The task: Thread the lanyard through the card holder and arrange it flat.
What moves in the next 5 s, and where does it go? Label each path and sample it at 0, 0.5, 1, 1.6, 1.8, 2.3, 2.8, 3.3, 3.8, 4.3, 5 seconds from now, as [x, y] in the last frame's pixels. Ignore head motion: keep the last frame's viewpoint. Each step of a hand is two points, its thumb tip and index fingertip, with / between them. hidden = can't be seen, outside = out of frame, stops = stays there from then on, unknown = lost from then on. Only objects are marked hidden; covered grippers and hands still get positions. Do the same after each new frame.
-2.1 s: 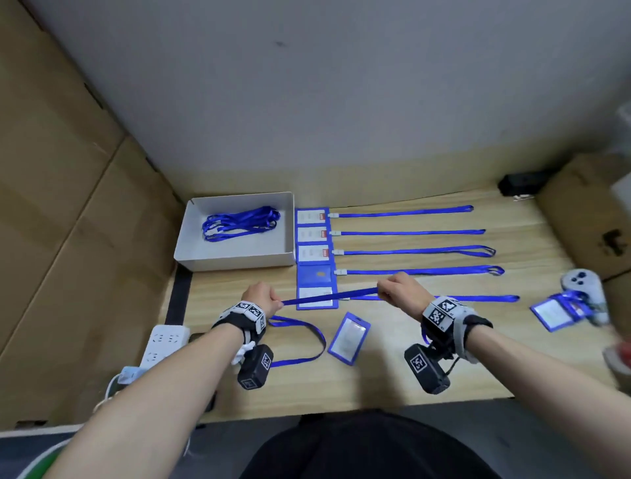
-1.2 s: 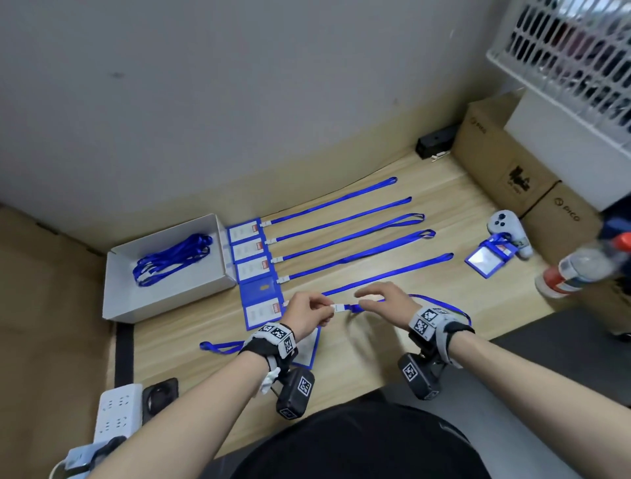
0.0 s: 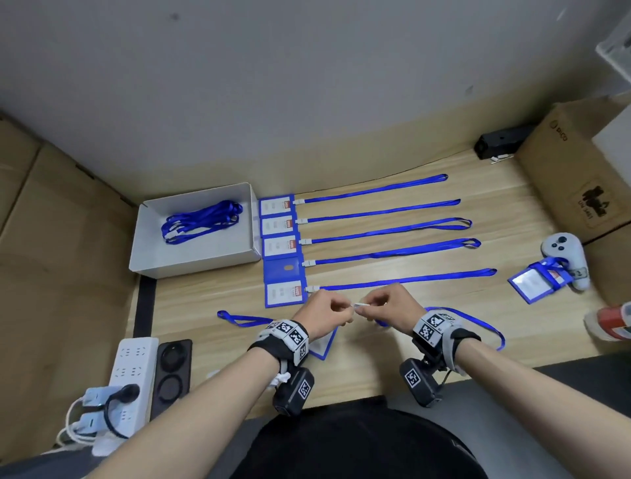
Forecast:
blue lanyard with white clip: [458, 313] [436, 307] [452, 314] [450, 313] [463, 317] [460, 316] [431, 308] [415, 310] [419, 313] [372, 310] [385, 311]
blue card holder: [321, 343] [329, 325] [346, 336] [352, 316] [351, 318] [342, 311] [323, 331] [304, 321] [286, 320] [290, 316] [290, 315]
left hand: [352, 311]/[355, 319] [333, 337]/[319, 315] [342, 325]/[349, 319] [350, 303]/[356, 295] [350, 305]/[352, 296] [339, 295]/[341, 287] [319, 320]/[322, 314] [264, 353]/[267, 344] [290, 356]/[295, 327] [292, 356]/[301, 323] [306, 328]/[304, 319]
right hand: [355, 307]/[361, 315] [374, 321]/[369, 324] [374, 324]/[374, 328] [377, 314]/[373, 317] [378, 311]/[375, 313] [365, 313]/[362, 314] [343, 318]/[345, 327] [324, 313]/[325, 323] [330, 319]/[329, 326] [380, 309]/[384, 314] [390, 309]/[399, 314]

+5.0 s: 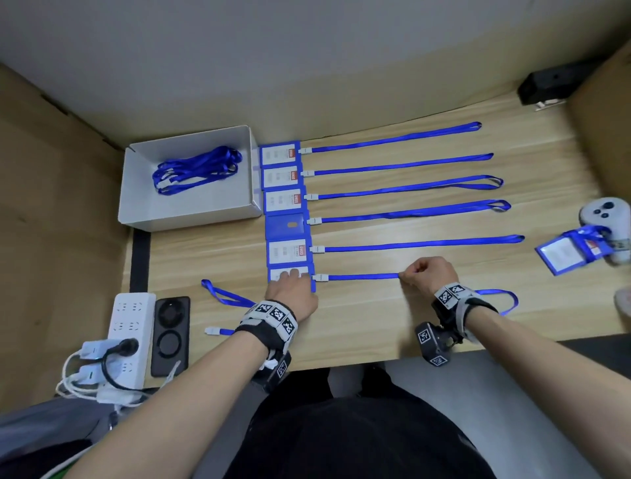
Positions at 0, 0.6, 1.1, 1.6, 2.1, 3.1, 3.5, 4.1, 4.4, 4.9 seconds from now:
blue lanyard with white clip: [394, 277] [380, 281] [387, 277] [385, 276] [388, 274] [401, 262] stops
blue card holder: [570, 251] [570, 251] [570, 251] [570, 251] [570, 251] [570, 251] [550, 247] [555, 241] [524, 213] [396, 243]
blue lanyard with white clip: [591, 242] [591, 242] [591, 242] [591, 242] [591, 242] [591, 242] [578, 243] [581, 246] [527, 241] [400, 270]
left hand: [308, 292]/[306, 282] [378, 312]/[385, 276] [379, 306]/[387, 275] [378, 306]/[386, 275] [380, 306]/[387, 276] [474, 296]/[479, 273] [486, 284]/[485, 262] [487, 270]/[487, 248] [491, 256]/[490, 241] [388, 257]/[390, 249]
right hand: [399, 275]/[409, 280] [409, 275]/[413, 280] [483, 270]/[489, 279] [505, 267]/[503, 266] [538, 272]/[524, 262] [570, 294]/[565, 286] [588, 264]/[587, 239] [596, 241]/[591, 236] [553, 216]/[559, 222] [415, 257]/[410, 236]

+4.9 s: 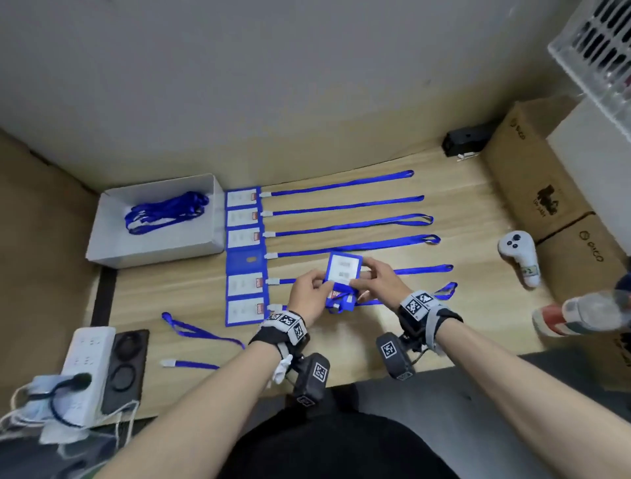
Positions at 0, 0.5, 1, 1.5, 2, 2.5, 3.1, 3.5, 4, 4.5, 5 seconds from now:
blue card holder: [342, 274] [268, 282] [241, 282] [220, 287] [227, 294] [244, 341] [250, 351] [232, 369] [202, 367] [218, 345] [218, 386]
blue lanyard with white clip: [342, 297] [274, 303] [251, 300] [233, 306] [257, 269] [261, 317] [296, 347] [235, 358] [219, 351] [276, 341] [317, 325]
left hand: [329, 284]/[332, 278] [263, 291]/[266, 296] [237, 291]/[240, 295] [217, 293]/[220, 299] [219, 304]/[219, 303] [226, 344]/[230, 332] [237, 338]/[239, 335] [235, 342]/[232, 343] [205, 340]/[194, 345] [209, 328]/[203, 333] [240, 361]/[246, 345]
right hand: [351, 284]/[347, 266] [288, 292]/[280, 276] [260, 288]/[247, 292] [234, 296]/[230, 293] [249, 280]/[264, 286] [293, 306]/[294, 321] [322, 344]/[329, 345] [253, 342]/[247, 328] [229, 349]/[230, 359] [291, 343]/[287, 354] [322, 325]/[315, 334]

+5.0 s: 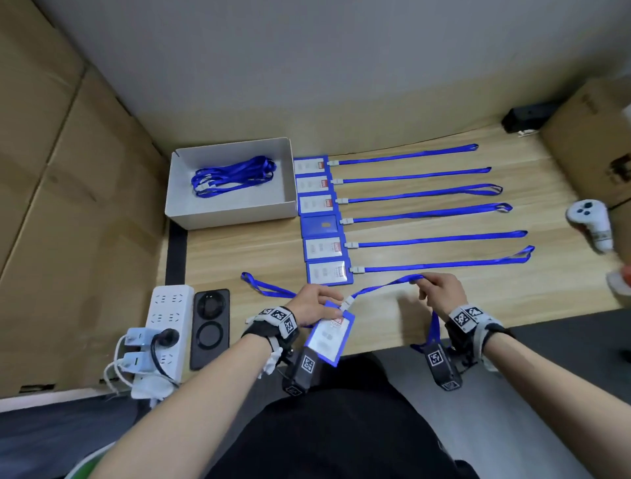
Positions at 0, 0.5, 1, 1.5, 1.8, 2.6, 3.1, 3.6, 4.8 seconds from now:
blue card holder: [329, 335] [310, 324] [323, 323] [326, 312] [325, 309] [322, 301] [286, 242] [292, 248] [292, 248]
blue lanyard with white clip: [414, 279] [409, 287] [436, 278] [431, 272] [432, 272] [423, 273] [421, 268] [406, 287] [428, 280]
left hand: [342, 313]/[343, 299] [321, 299]/[328, 298] [339, 295]/[342, 295] [342, 284]/[340, 286] [342, 280]/[340, 284] [318, 285]/[320, 280] [309, 255]/[310, 250] [361, 262]/[360, 263] [384, 248]/[388, 260]
right hand: [417, 280]/[411, 289] [426, 290]/[418, 286] [353, 295]/[351, 297] [351, 279]/[355, 291] [345, 276]/[348, 286] [341, 285]/[353, 296] [353, 268]/[352, 276] [377, 264]/[380, 274] [409, 250]/[410, 264]

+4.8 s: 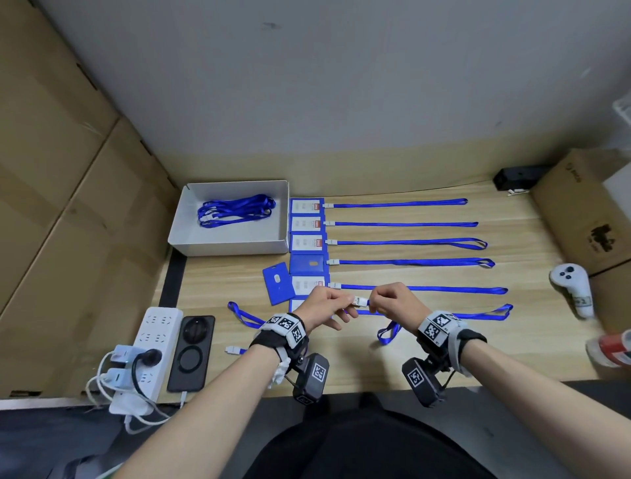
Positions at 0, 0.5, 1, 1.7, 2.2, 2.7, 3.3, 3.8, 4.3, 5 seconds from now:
blue lanyard with white clip: [388, 332] [393, 332] [370, 291] [389, 334] [393, 349] [392, 350] [310, 260] [245, 198] [237, 210] [237, 210]
blue lanyard with white clip: [248, 318] [248, 318] [248, 318] [248, 318] [248, 318] [248, 318] [248, 318] [248, 318] [248, 318] [228, 317]
left hand: [352, 296]/[356, 307] [354, 292]/[357, 310] [340, 284]/[343, 296] [344, 311]/[350, 316] [380, 351]/[371, 336] [385, 348]/[379, 348] [275, 256]/[272, 255] [193, 191]/[195, 184] [209, 212]/[211, 204] [230, 348]/[240, 338]
right hand: [373, 301]/[373, 314] [367, 297]/[373, 311] [387, 296]/[392, 308] [409, 319]/[414, 335] [426, 355]/[429, 359] [429, 358]/[429, 360] [347, 258]/[355, 262] [265, 186]/[267, 188] [275, 224]/[267, 224] [265, 326]/[268, 326]

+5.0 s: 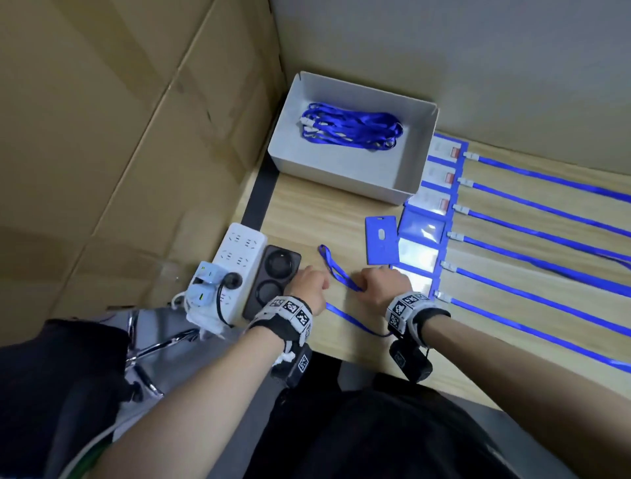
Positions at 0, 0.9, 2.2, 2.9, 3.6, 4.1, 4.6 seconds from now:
blue lanyard with white clip: [350, 291] [491, 331] outside outside [617, 389] [591, 373] [591, 374]
left hand: [315, 297]/[327, 289] [448, 314]/[444, 311] [573, 333]/[580, 343] [585, 325]/[580, 315] [489, 295]/[484, 292] [398, 239]/[363, 227] [389, 241]/[371, 249]
right hand: [360, 288]/[365, 290] [587, 365]/[595, 377] [601, 351]/[591, 351] [603, 341]/[591, 347] [517, 319]/[521, 331] [479, 296]/[481, 307] [492, 301]/[493, 312]

